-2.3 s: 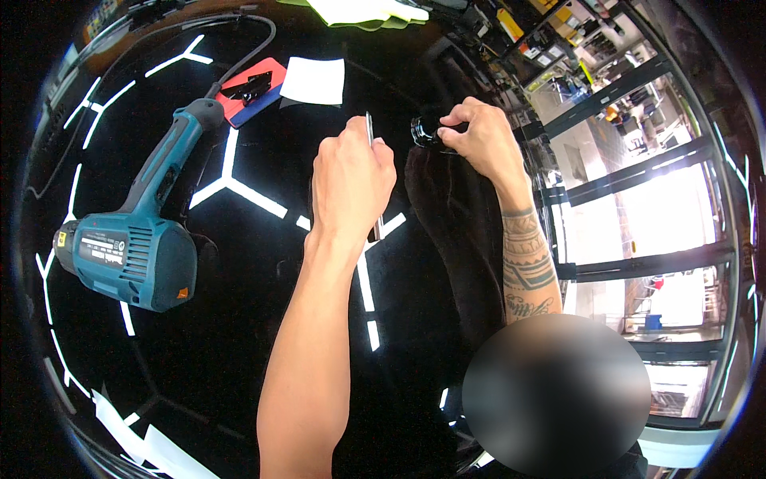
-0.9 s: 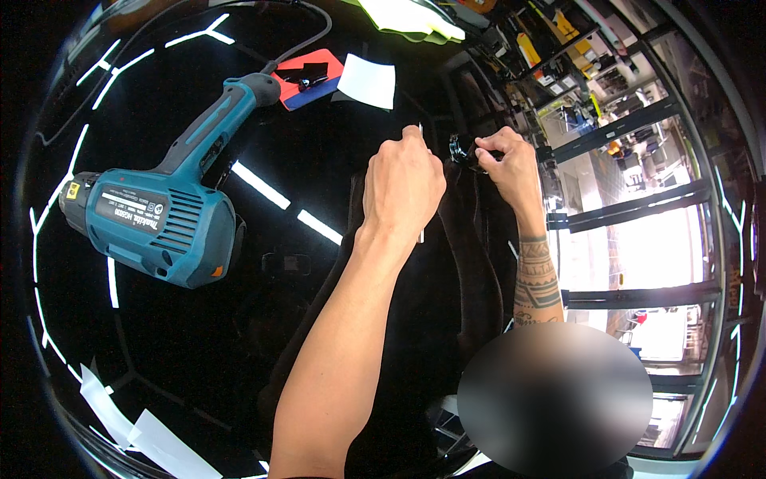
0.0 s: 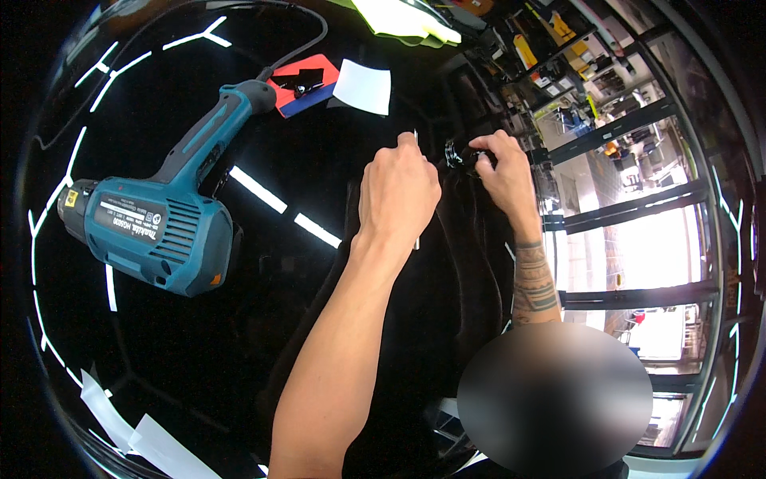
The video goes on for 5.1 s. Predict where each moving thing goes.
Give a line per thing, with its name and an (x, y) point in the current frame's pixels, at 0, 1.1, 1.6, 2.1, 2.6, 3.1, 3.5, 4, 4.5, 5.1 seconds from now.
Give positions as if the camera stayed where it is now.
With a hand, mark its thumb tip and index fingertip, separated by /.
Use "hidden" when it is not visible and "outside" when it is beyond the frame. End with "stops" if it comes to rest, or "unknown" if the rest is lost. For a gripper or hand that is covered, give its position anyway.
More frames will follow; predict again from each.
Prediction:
slim silver utility knife: (416, 189) (414, 194) (416, 190) (417, 190) (417, 190) (417, 188) (418, 190) (394, 163) (397, 170) (402, 180)
left hand: (420, 160)/(407, 154) (413, 163)/(402, 152) (415, 160)/(404, 151) (418, 160)/(406, 151) (419, 162)/(404, 146) (421, 160)/(408, 149) (421, 161)/(408, 152) (401, 144)/(389, 122) (415, 148)/(415, 131) (403, 182)/(406, 167)
right hand: (481, 156)/(478, 147) (480, 164)/(478, 159) (480, 159)/(479, 156) (481, 161)/(479, 154) (483, 162)/(480, 159) (487, 161)/(480, 160) (480, 153)/(497, 151) (465, 157)/(474, 162) (494, 171)/(502, 158) (473, 171)/(473, 158)

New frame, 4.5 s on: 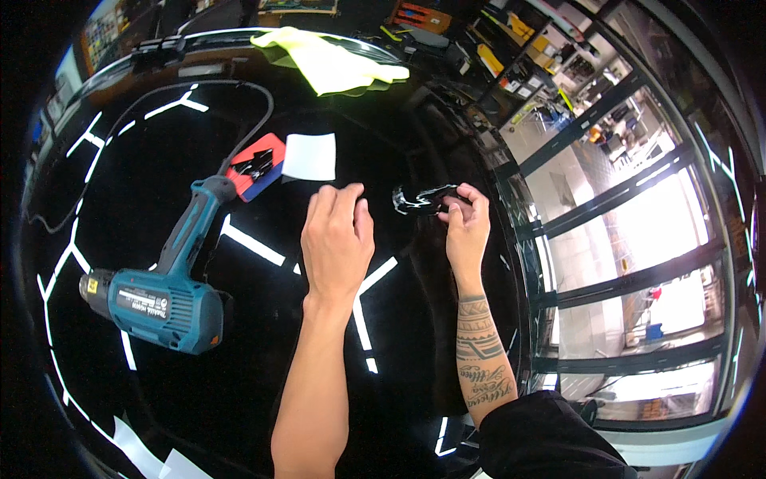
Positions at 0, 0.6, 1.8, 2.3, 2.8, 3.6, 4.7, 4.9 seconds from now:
left hand: (360, 205)/(357, 190) (359, 234)/(360, 220) (385, 200)/(381, 198) (392, 203)/(385, 199) (400, 206)/(397, 200) (401, 203)/(394, 201) (391, 199)/(383, 202) (382, 199)/(372, 197)
right hand: (449, 203)/(455, 188) (429, 207)/(427, 195) (429, 211)/(424, 198) (430, 211)/(424, 198) (434, 213)/(427, 197) (434, 211)/(427, 198) (430, 210)/(423, 198) (428, 208)/(422, 197)

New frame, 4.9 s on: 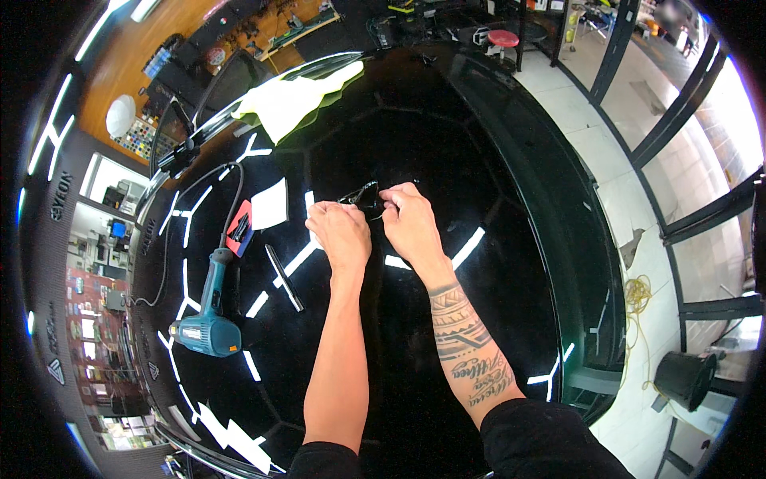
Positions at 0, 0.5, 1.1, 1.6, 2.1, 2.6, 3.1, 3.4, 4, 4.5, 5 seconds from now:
left hand: (351, 209)/(345, 210) (351, 211)/(349, 206) (354, 211)/(357, 200) (358, 208)/(359, 205) (357, 205)/(355, 204) (361, 204)/(359, 201) (365, 200)/(364, 200) (368, 203)/(366, 202) (363, 205)/(365, 201) (358, 209)/(357, 206) (359, 200)/(353, 207)
right hand: (393, 203)/(386, 193) (393, 206)/(393, 198) (394, 207)/(391, 201) (394, 205)/(391, 200) (376, 214)/(374, 204) (372, 205)/(375, 204) (377, 205)/(378, 203) (379, 205)/(380, 205) (376, 208)/(378, 204) stops

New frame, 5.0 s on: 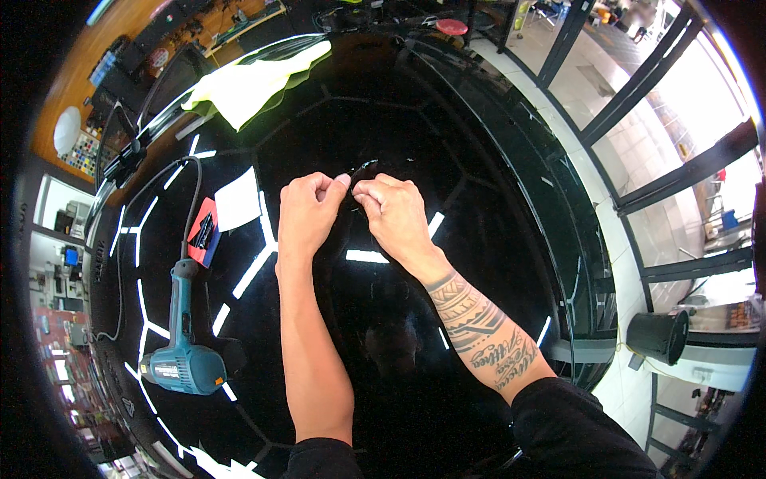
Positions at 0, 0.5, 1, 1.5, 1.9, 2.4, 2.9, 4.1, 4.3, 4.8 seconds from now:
left hand: (340, 186)/(332, 196) (343, 187)/(334, 200) (343, 192)/(335, 205) (337, 187)/(334, 197) (340, 179)/(336, 197) (343, 188)/(337, 201) (340, 190)/(342, 173) (333, 197)/(340, 173) (348, 190)/(350, 173) (351, 186)/(354, 176)
right hand: (361, 196)/(359, 192) (372, 190)/(370, 183) (369, 198)/(365, 187) (354, 194)/(355, 192) (356, 191)/(355, 188) (360, 196)/(359, 197) (385, 192)/(380, 189) (384, 166)/(375, 166) (393, 164)/(385, 169) (424, 158)/(418, 154)

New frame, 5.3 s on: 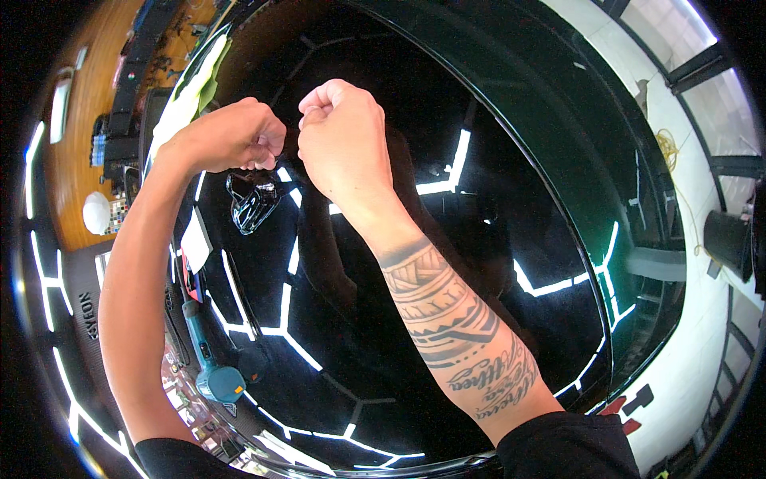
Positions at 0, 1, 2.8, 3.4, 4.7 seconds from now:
left hand: (269, 160)/(266, 155) (255, 201)/(244, 186) (255, 190)/(259, 184) (254, 185)/(254, 182) (250, 167)/(258, 159)
right hand: (312, 109)/(307, 111) (300, 134)/(301, 133) (303, 160)/(297, 152) unknown

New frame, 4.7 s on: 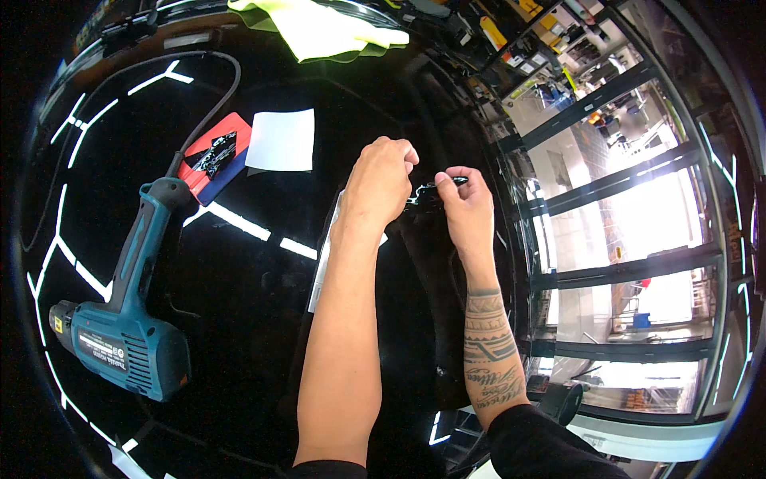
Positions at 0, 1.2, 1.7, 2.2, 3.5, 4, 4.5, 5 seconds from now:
left hand: (405, 161)/(407, 160) (401, 185)/(406, 177) (397, 175)/(399, 171) (399, 206)/(399, 185) (396, 219)/(395, 173) (363, 220)/(372, 179) (331, 150)/(341, 141) (307, 154)/(311, 153)
right hand: (438, 175)/(447, 176) (469, 186)/(462, 169) (462, 181)/(454, 165) (446, 183)/(442, 169) (456, 183)/(452, 174) (454, 187)/(450, 177) (452, 184)/(446, 176) (448, 176)/(442, 168)

